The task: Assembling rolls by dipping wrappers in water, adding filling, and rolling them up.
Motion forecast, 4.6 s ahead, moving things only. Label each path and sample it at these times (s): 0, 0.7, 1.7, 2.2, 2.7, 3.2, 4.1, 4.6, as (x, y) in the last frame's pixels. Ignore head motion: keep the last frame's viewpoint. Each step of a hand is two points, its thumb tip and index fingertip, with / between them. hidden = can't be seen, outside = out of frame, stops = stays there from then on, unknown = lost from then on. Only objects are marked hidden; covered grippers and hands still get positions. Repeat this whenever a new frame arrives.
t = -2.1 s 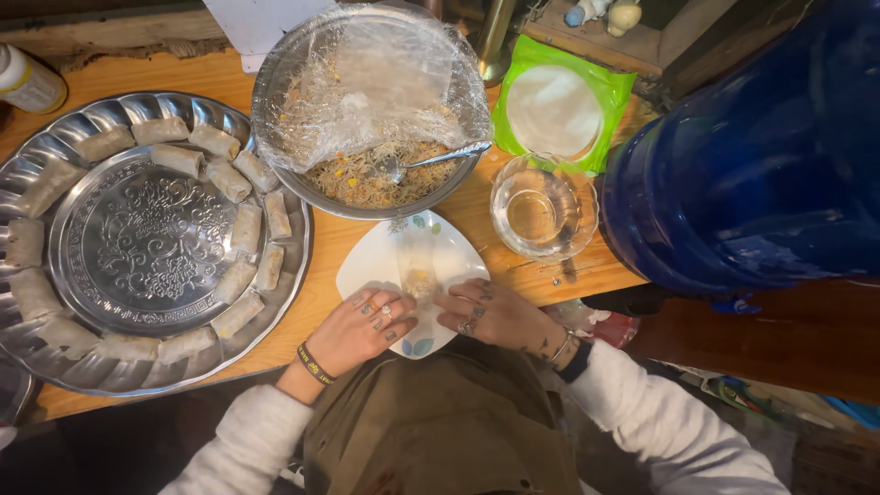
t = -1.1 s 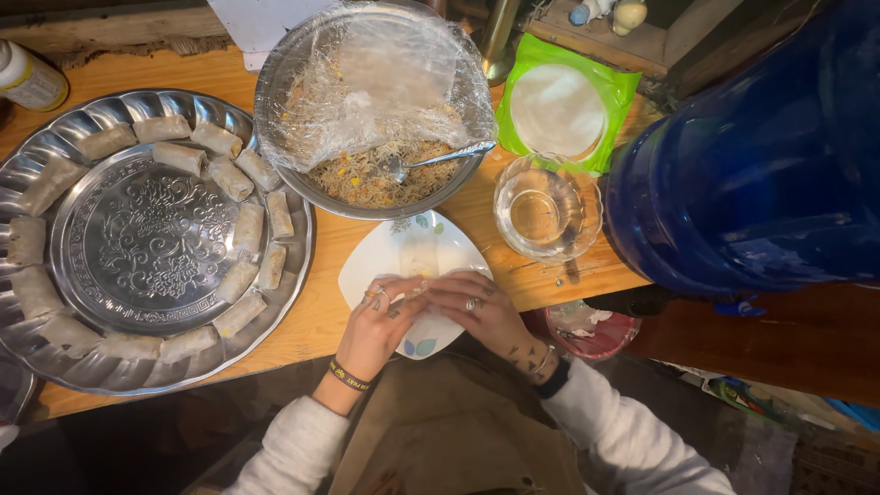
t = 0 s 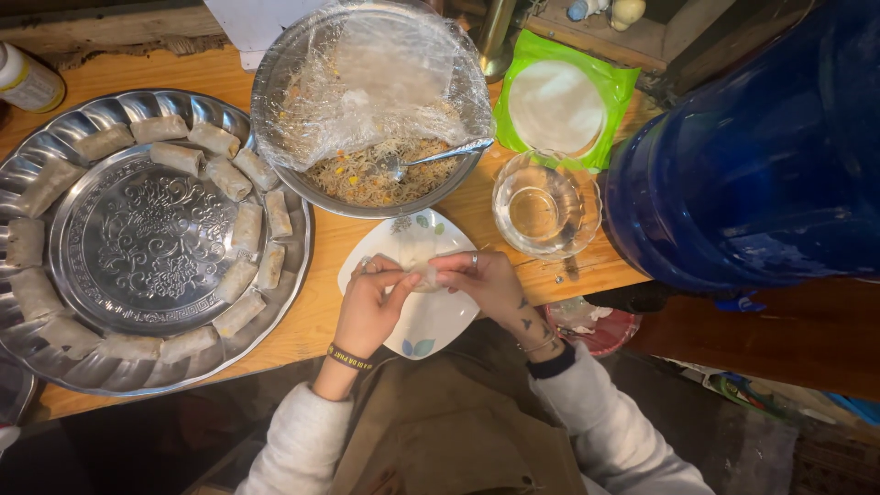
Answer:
spring roll with yellow-flecked filling: (422, 278) (420, 280) (420, 278) (417, 278) (417, 275) (418, 269) (414, 266) (415, 260)
left hand: (416, 275)/(417, 285) (413, 278)/(411, 281) (410, 272)/(396, 272) (410, 283)/(421, 274) (423, 287)/(420, 269) (422, 275)/(413, 268) (412, 260)/(404, 253) (415, 272)/(412, 258)

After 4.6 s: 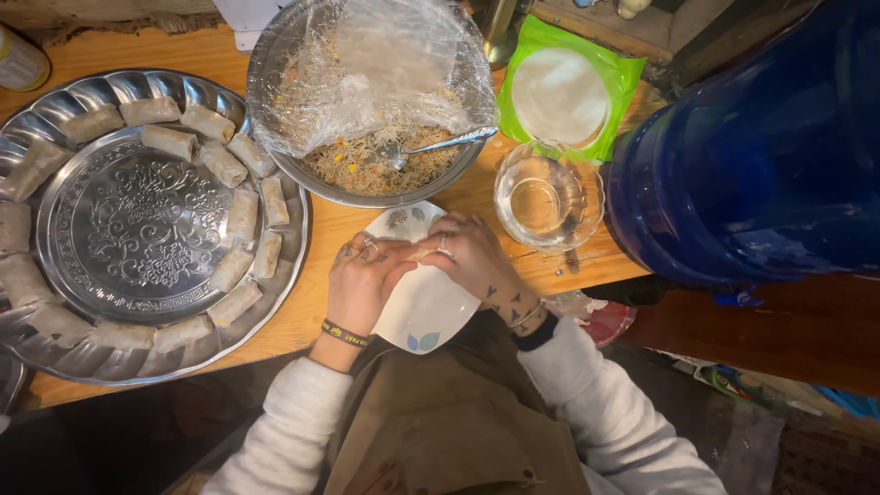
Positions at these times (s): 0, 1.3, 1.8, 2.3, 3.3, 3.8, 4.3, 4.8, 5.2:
spring roll with yellow-flecked filling: (417, 252) (409, 240) (408, 229) (407, 223) (435, 268) (421, 245) (421, 250) (406, 281) (293, 276)
left hand: (416, 265)/(414, 249) (416, 246)/(409, 241) (407, 242)/(406, 236) (391, 233)/(396, 228) (420, 278)/(415, 234) (411, 256)/(407, 228) (417, 261)/(409, 248) (407, 298)/(403, 280) (291, 288)/(290, 264)
right hand: (420, 260)/(424, 249) (417, 248)/(415, 246) (414, 236)/(415, 237) (421, 236)/(411, 231) (436, 252)/(432, 268) (467, 240)/(434, 219) (437, 254)/(425, 228) (429, 265)/(418, 248) (386, 286)/(366, 224)

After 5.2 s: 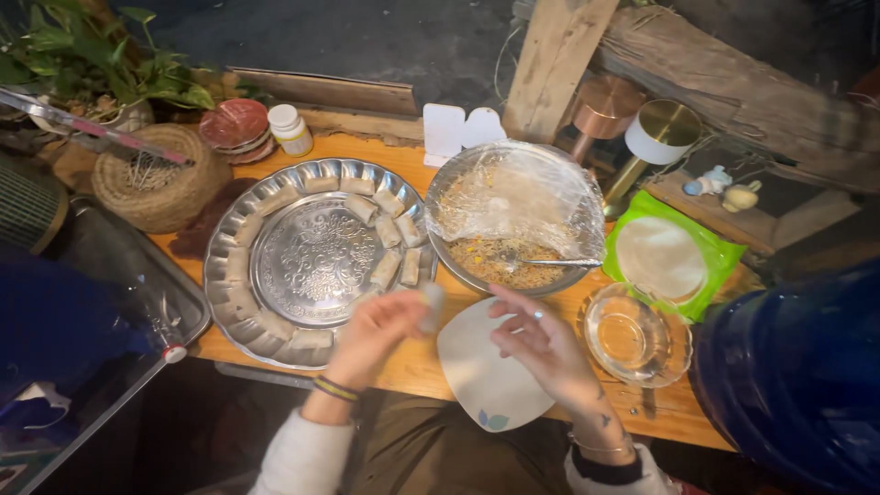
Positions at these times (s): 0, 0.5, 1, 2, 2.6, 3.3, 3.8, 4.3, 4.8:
spring roll with yellow-flecked filling: (430, 308) (309, 221) (320, 203) (323, 201) stops
left hand: (421, 319)/(426, 301) (308, 213)/(308, 213) (322, 199)/(301, 209) (327, 197)/(328, 208) (327, 198)/(327, 209) (324, 240)/(338, 252) (416, 324)/(418, 315) (515, 251)/(522, 217) (515, 245)/(519, 222)
right hand: (496, 338)/(493, 289) (530, 330)/(523, 296) (535, 328)/(527, 298) (538, 333)/(528, 306) (535, 335)/(525, 308) (647, 350)/(641, 323) (605, 239)/(604, 224) (557, 211)/(560, 208) (565, 175)/(563, 176)

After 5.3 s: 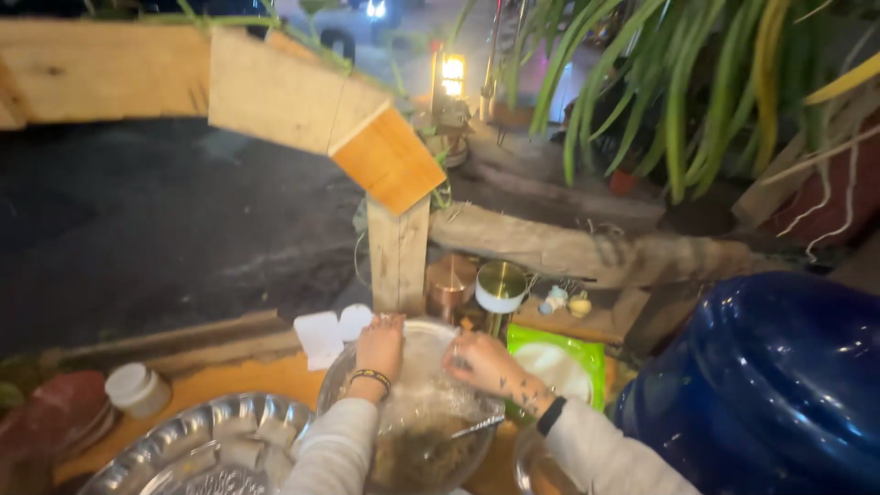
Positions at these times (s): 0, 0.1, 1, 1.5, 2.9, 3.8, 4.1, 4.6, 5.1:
round translucent rice paper sheet: hidden hidden hidden hidden (529, 383) outside outside outside outside
left hand: (400, 337)/(399, 325) (399, 327)/(402, 320) (370, 342)/(383, 334) (376, 366)/(384, 335) (396, 399)/(398, 396) outside outside outside outside
right hand: (446, 370)/(447, 370) (444, 376)/(446, 375) (418, 323)/(414, 312) (442, 354)/(444, 353) (565, 363)/(567, 353) outside outside outside outside

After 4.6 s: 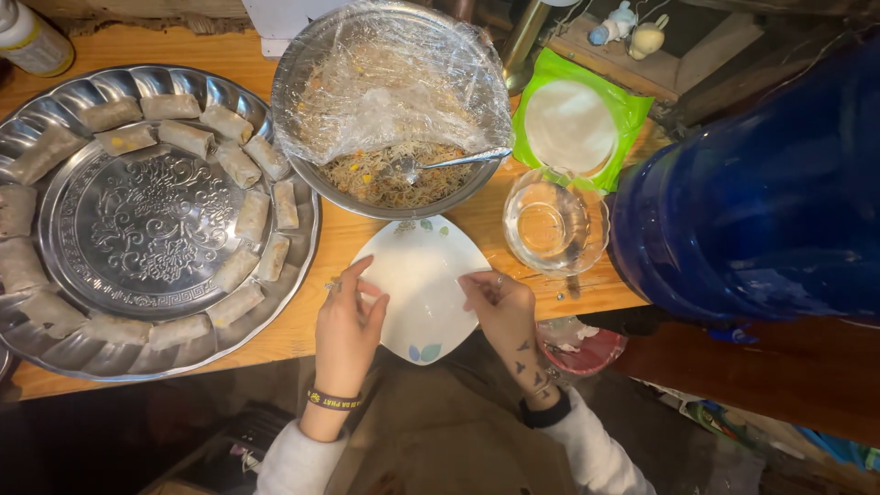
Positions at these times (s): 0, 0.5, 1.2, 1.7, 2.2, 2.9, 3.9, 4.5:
round translucent rice paper sheet: (571, 128) (571, 128) (571, 128) (571, 124) (601, 108) (560, 246) (566, 242) (582, 234)
left hand: (380, 301)/(368, 263) (385, 298)/(348, 248) (345, 297)/(338, 262) (349, 304)/(344, 277) (358, 307)/(358, 277) (512, 237)/(509, 212) (509, 233)/(504, 217) (528, 251)/(552, 253)
right hand: (464, 283)/(466, 282) (493, 260)/(505, 245) (545, 161)/(567, 112) (589, 134)/(577, 132) (650, 93)/(646, 108) (596, 268)/(609, 252) (541, 275)/(584, 225) (584, 286)/(558, 273)

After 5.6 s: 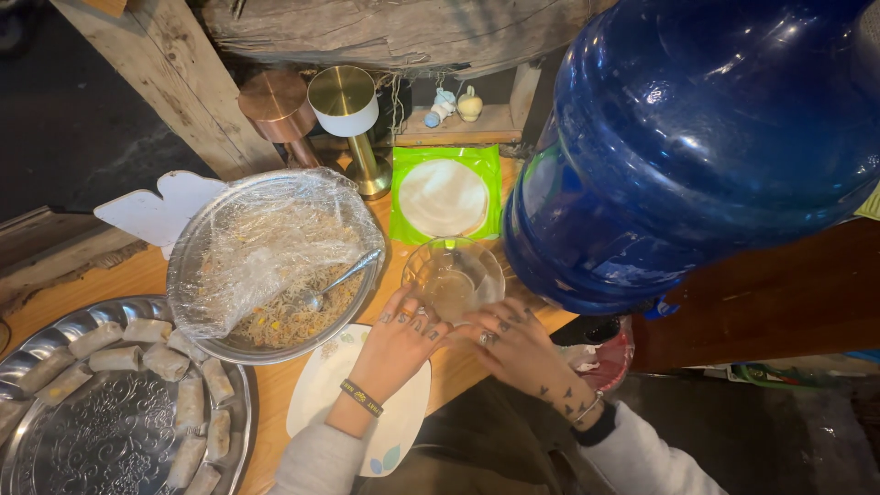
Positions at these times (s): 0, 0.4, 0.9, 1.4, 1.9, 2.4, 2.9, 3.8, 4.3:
left hand: (451, 337)/(443, 326) (447, 332)/(432, 329) (447, 324)/(440, 319) (451, 332)/(449, 333) (448, 319)/(440, 321) (446, 323)/(445, 322) (450, 312)/(445, 316) (432, 326)/(411, 313) (429, 330)/(439, 344)
right hand: (474, 344)/(457, 325) (481, 326)/(470, 325) (474, 329)/(466, 325) (484, 315)/(488, 319) (485, 329)/(457, 317) (480, 308)/(465, 313) (476, 330)/(462, 318) (485, 315)/(480, 317) (455, 260)/(449, 265)

